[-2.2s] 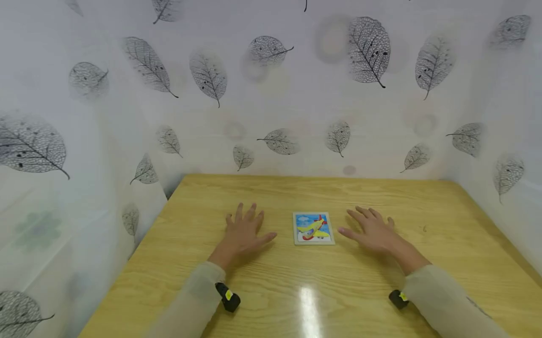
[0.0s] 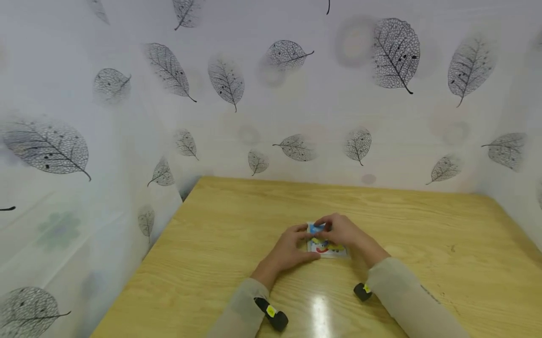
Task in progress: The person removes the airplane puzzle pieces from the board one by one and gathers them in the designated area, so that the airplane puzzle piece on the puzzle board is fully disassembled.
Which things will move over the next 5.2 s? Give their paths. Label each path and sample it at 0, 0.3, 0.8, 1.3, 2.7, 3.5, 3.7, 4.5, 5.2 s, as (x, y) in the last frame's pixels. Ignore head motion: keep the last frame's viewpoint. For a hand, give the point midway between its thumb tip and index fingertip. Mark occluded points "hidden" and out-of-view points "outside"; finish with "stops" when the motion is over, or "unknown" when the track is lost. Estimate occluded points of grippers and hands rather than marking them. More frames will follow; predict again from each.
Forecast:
blue puzzle piece with white cloud: (315, 230) (315, 229) (316, 229) (318, 229) (355, 227) hidden hidden hidden hidden
right hand: (315, 231) (314, 232) (316, 229) (322, 226) (356, 227) (337, 226) (325, 229) (325, 227) (336, 224)

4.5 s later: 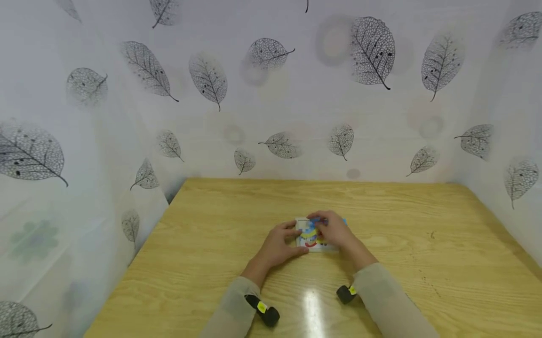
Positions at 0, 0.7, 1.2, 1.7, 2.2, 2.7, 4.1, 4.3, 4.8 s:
blue sky puzzle piece: (316, 222) (320, 219) (337, 218) (356, 219) (356, 221) (356, 222) (360, 222) stops
right hand: (312, 222) (322, 218) (340, 215) (359, 217) (358, 221) (358, 217) (321, 229) stops

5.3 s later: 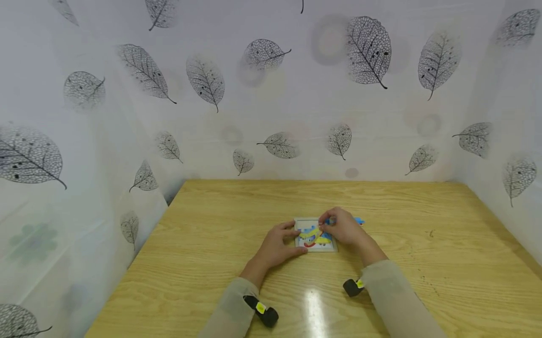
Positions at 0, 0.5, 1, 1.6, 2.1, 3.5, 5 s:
puzzle piece with red airplane tail: (328, 223) (331, 227) (342, 220) (365, 218) (375, 220) hidden (377, 221)
right hand: (320, 224) (330, 220) (343, 216) (365, 214) (377, 217) (344, 217) (306, 231)

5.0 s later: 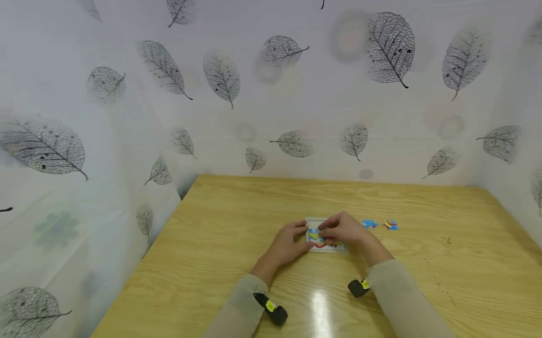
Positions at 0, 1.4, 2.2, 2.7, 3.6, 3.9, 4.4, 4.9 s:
puzzle piece with yellow wingtip: (314, 234) (315, 233) (326, 231) (339, 233) (352, 236) (351, 236) hidden hidden
right hand: (318, 232) (317, 230) (330, 227) (344, 230) (355, 237) (354, 237) (343, 232) (326, 229)

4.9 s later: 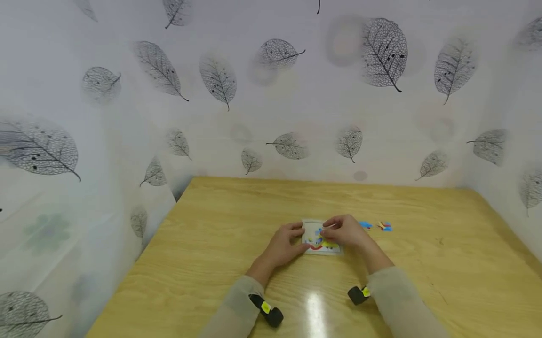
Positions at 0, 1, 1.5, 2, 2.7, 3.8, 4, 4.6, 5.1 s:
puzzle piece with yellow fuselage: (321, 234) (322, 233) (323, 233) (324, 233) (333, 233) (363, 231) (366, 232) (367, 236) (367, 237)
right hand: (322, 230) (321, 230) (320, 235) (321, 232) (337, 229) (367, 229) (371, 230) (371, 238) (369, 234)

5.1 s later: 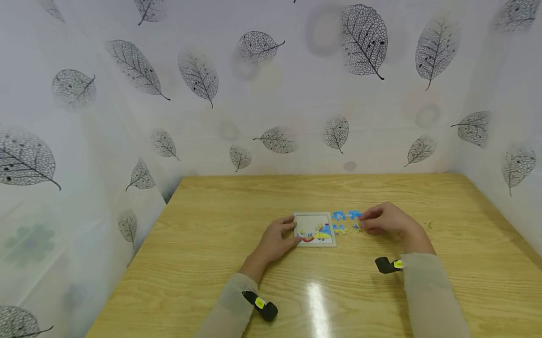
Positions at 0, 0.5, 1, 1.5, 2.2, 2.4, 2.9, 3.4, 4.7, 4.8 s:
blue and yellow puzzle piece: (325, 229) (325, 229) (325, 229) (325, 228) (325, 227) (327, 226) (338, 222) (352, 220) (378, 225) (379, 224)
right hand: (359, 224) (343, 219) (328, 223) (326, 228) (327, 224) (329, 222) (341, 219) (355, 216) (381, 225) (382, 226)

